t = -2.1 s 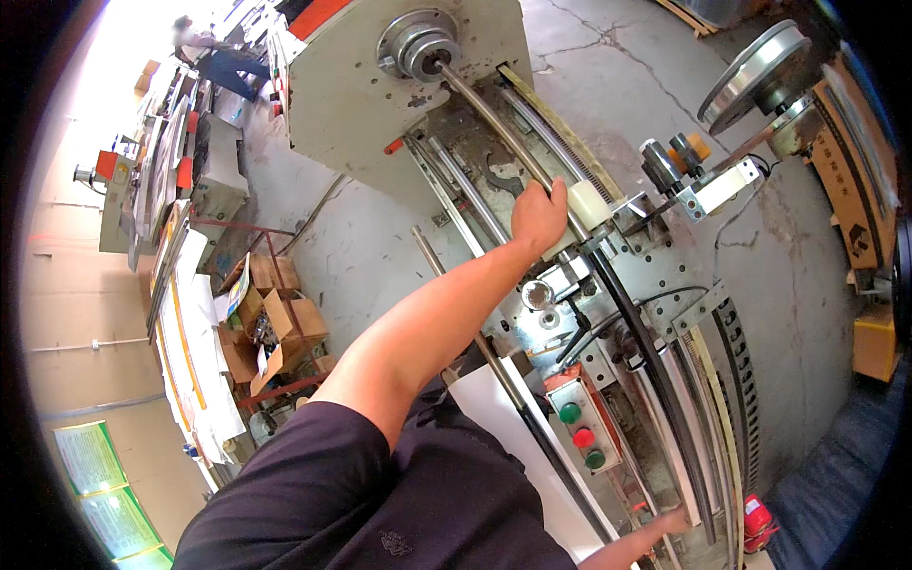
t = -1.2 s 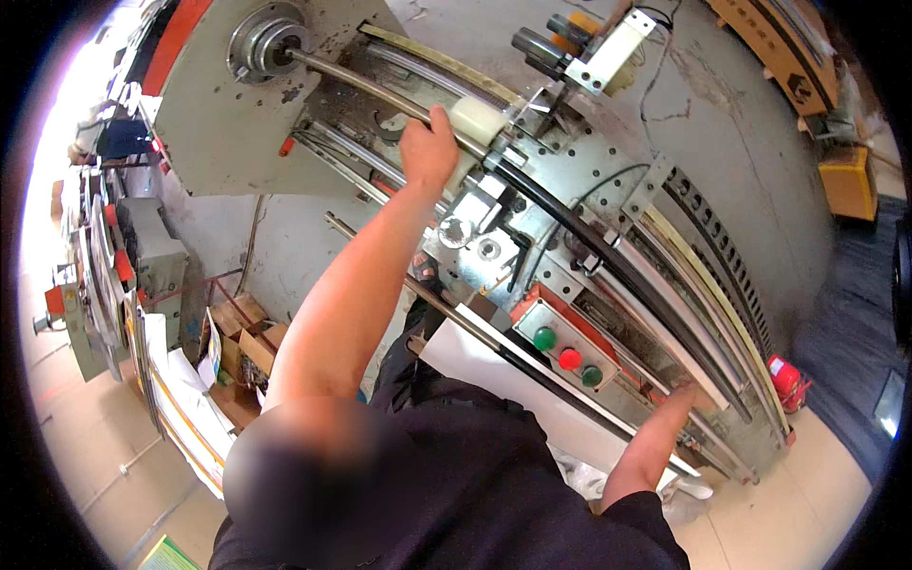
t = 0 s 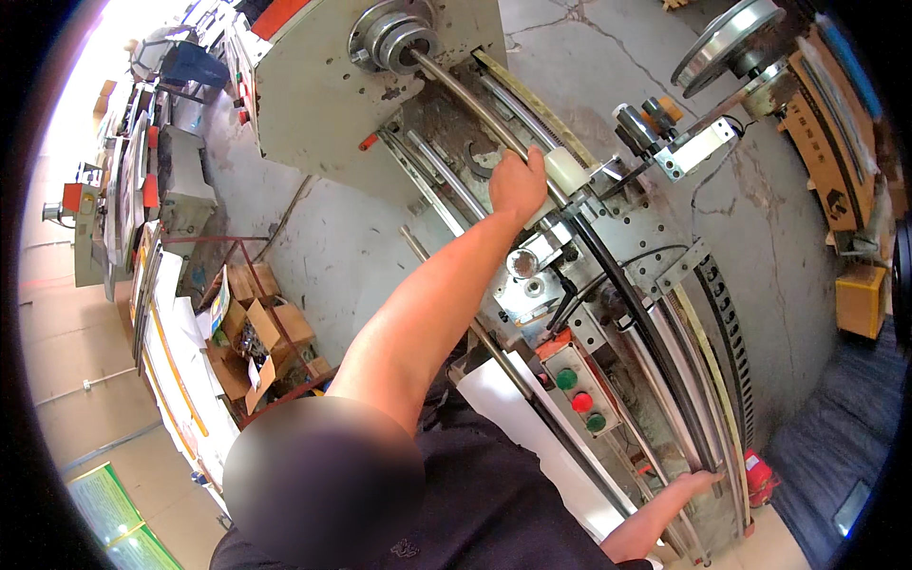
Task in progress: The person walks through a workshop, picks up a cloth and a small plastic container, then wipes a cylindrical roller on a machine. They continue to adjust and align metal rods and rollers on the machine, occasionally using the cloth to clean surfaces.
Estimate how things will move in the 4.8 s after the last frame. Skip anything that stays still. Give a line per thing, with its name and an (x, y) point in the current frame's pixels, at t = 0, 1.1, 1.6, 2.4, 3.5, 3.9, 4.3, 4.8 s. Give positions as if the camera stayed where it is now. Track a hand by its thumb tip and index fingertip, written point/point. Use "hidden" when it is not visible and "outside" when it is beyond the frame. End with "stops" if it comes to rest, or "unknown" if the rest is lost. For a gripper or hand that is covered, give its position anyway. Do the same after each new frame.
long metal rod with black sleeve: (594, 245) (596, 247) (614, 259) (527, 187) stops
left hand: (535, 147)/(519, 166) (534, 135)/(514, 154) (528, 125)/(527, 153) (384, 326)/(395, 312) (527, 307)/(544, 291) (524, 307)/(544, 294) (527, 310)/(540, 291) (401, 309)/(423, 288)
right hand: (730, 472)/(707, 467) (720, 480)/(710, 469) (434, 390)/(437, 377) (422, 367)/(419, 360) (518, 307)/(526, 305) (507, 309)/(513, 311) (507, 312)/(509, 312) (377, 384)/(388, 382)

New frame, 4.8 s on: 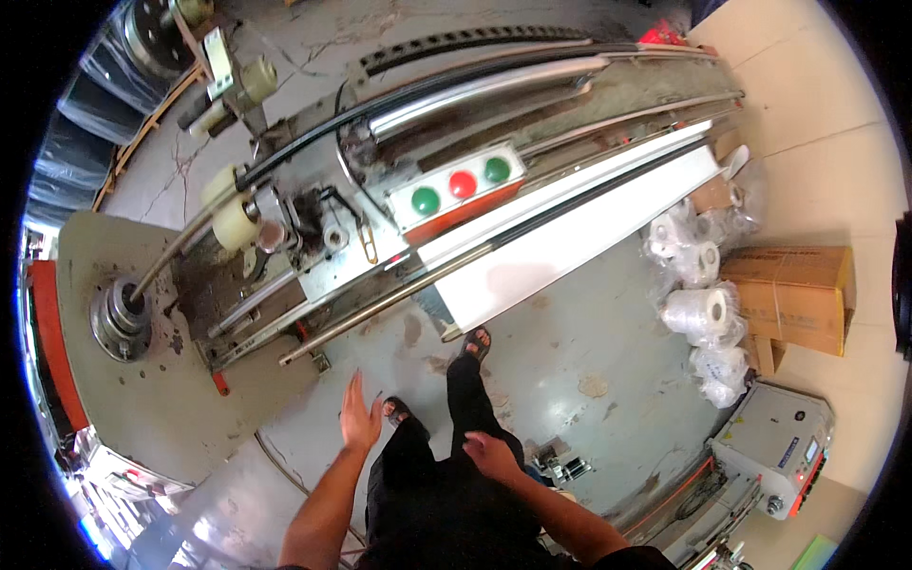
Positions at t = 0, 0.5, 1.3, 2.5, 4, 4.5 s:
long metal rod with black sleeve: (306, 138) (306, 138) (320, 182) (304, 192) (324, 194) (327, 171)
left hand: (378, 402)/(357, 374) (290, 374)/(273, 366) (215, 231)/(229, 248) (215, 273)/(210, 300) (190, 249)/(219, 253) (202, 224)/(237, 223)
right hand: (464, 444)/(466, 432) (500, 349)/(498, 335) (349, 304)/(342, 294) (557, 246)/(545, 240) (269, 293)/(260, 291) (280, 279)/(272, 271)

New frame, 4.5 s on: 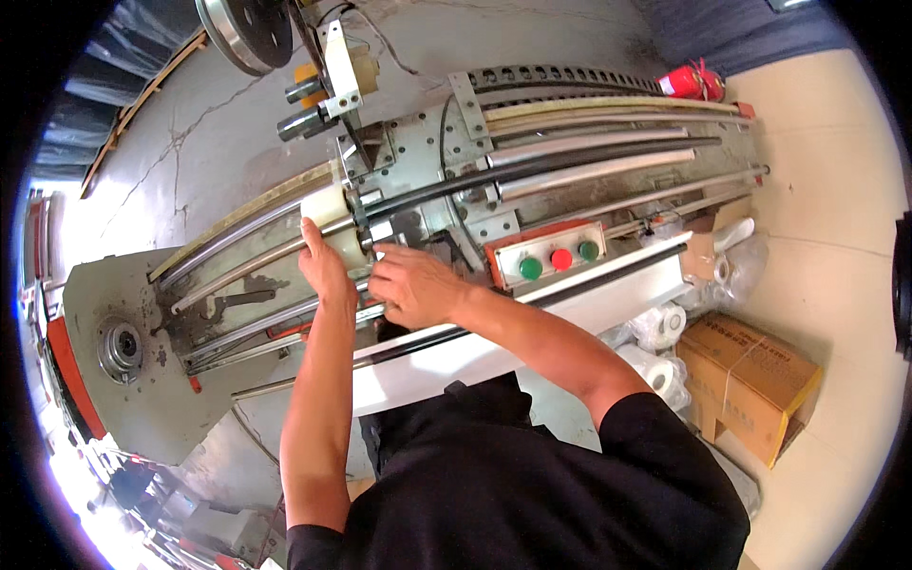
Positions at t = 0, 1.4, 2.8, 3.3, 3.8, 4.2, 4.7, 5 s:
long metal rod with black sleeve: (425, 194) (413, 146) (471, 126) stops
left hand: (304, 220)/(333, 219) (297, 196)/(326, 195) (363, 245)/(339, 197) (332, 250)/(312, 211) (261, 279)/(243, 252) (201, 317)/(186, 296) (176, 349)/(151, 328) (175, 346)/(151, 325)
right hand: (391, 302)/(386, 294) (369, 313)/(356, 283) (542, 301)/(533, 266) (439, 367)/(418, 350) (321, 388)/(308, 382) (256, 414)/(246, 409) (231, 413)/(225, 408) (228, 419)/(222, 413)

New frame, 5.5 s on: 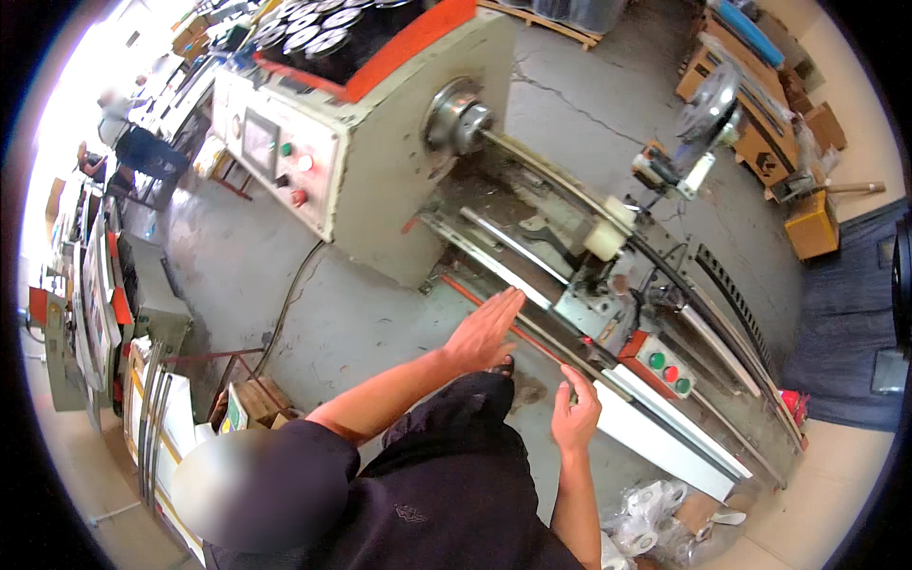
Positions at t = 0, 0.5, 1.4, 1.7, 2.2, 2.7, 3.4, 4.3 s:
left hand: (514, 344)/(523, 293) (377, 330)/(376, 311) (260, 252)/(264, 254) (260, 251)/(259, 255) (259, 246)/(263, 248) (258, 253)/(262, 255) (258, 245)/(257, 251) (468, 299)/(486, 276)
right hand: (568, 384)/(567, 368) (427, 361)/(442, 340) (261, 138)/(263, 113) (264, 141)/(268, 116) (268, 149)/(275, 120) (262, 155)/(272, 119) (277, 167)/(293, 131) (404, 435)/(442, 437)

